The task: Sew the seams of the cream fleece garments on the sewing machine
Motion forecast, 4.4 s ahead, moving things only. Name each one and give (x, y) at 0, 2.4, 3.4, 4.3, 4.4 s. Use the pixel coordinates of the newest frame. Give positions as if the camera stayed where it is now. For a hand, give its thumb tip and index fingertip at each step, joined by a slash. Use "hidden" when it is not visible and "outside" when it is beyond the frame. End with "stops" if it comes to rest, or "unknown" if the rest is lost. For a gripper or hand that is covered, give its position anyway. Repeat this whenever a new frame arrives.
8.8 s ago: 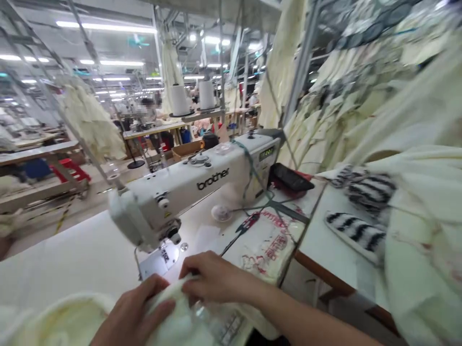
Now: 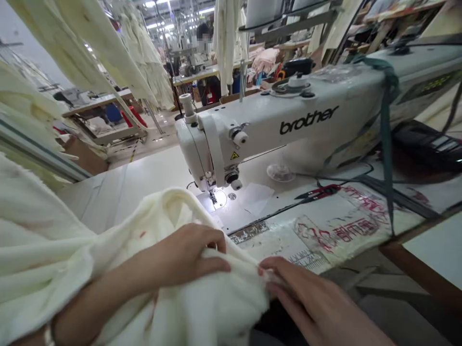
cream fleece garment: (137, 259) (143, 246) (145, 245) (138, 252) (128, 259)
left hand: (227, 269)/(223, 261) (206, 200)/(198, 198) (208, 196)/(206, 198) unknown

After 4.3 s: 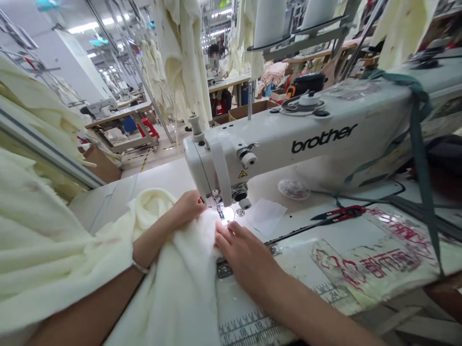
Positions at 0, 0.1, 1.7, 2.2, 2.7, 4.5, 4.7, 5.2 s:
cream fleece garment: (141, 269) (130, 277) (50, 319) hidden hidden hidden hidden hidden
cream fleece garment: hidden hidden hidden hidden hidden (146, 274) (156, 276) (163, 274)

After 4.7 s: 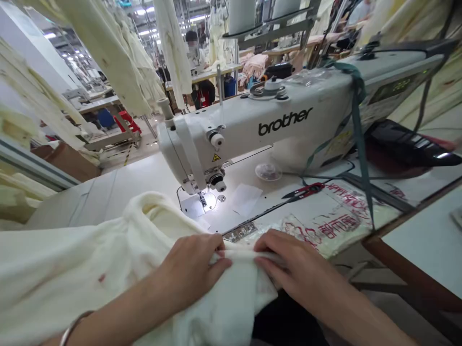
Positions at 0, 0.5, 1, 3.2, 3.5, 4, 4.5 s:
cream fleece garment: (137, 264) (136, 263) (134, 266) (125, 266) (126, 265) (130, 267) (127, 262)
left hand: (225, 259)/(220, 257) (233, 257)/(228, 247) (230, 250)/(229, 249) (194, 201)/(189, 206) (195, 201)/(188, 206) (195, 200)/(196, 203) unknown
right hand: (263, 253)/(258, 258) (250, 250)/(248, 247) (245, 255)/(239, 240) (214, 194)/(210, 195) (229, 214)/(209, 214) (228, 208)/(227, 223) (222, 222)/(213, 232)

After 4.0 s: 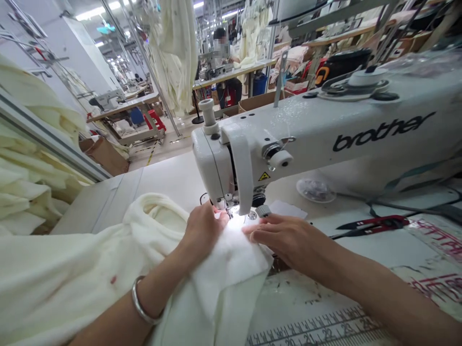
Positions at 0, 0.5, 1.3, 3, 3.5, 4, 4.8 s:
cream fleece garment: (148, 269) (146, 264) (145, 259) (183, 240) (183, 240) hidden hidden
right hand: (265, 233)/(262, 251) (256, 250)/(243, 259) (236, 253)/(224, 238) unknown

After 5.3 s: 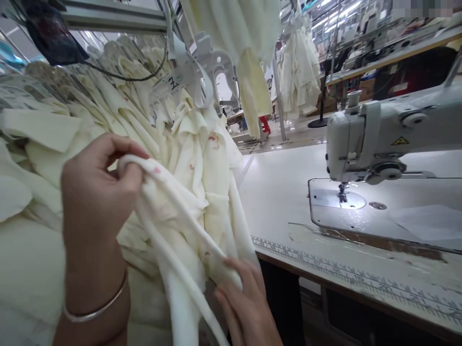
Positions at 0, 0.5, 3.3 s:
cream fleece garment: (184, 231) (241, 243) (236, 211)
left hand: (132, 168)/(146, 159) (158, 127)/(184, 128) (326, 222)/(320, 225)
right hand: (227, 295)/(219, 303) (339, 232)/(317, 217) (372, 251)/(347, 237)

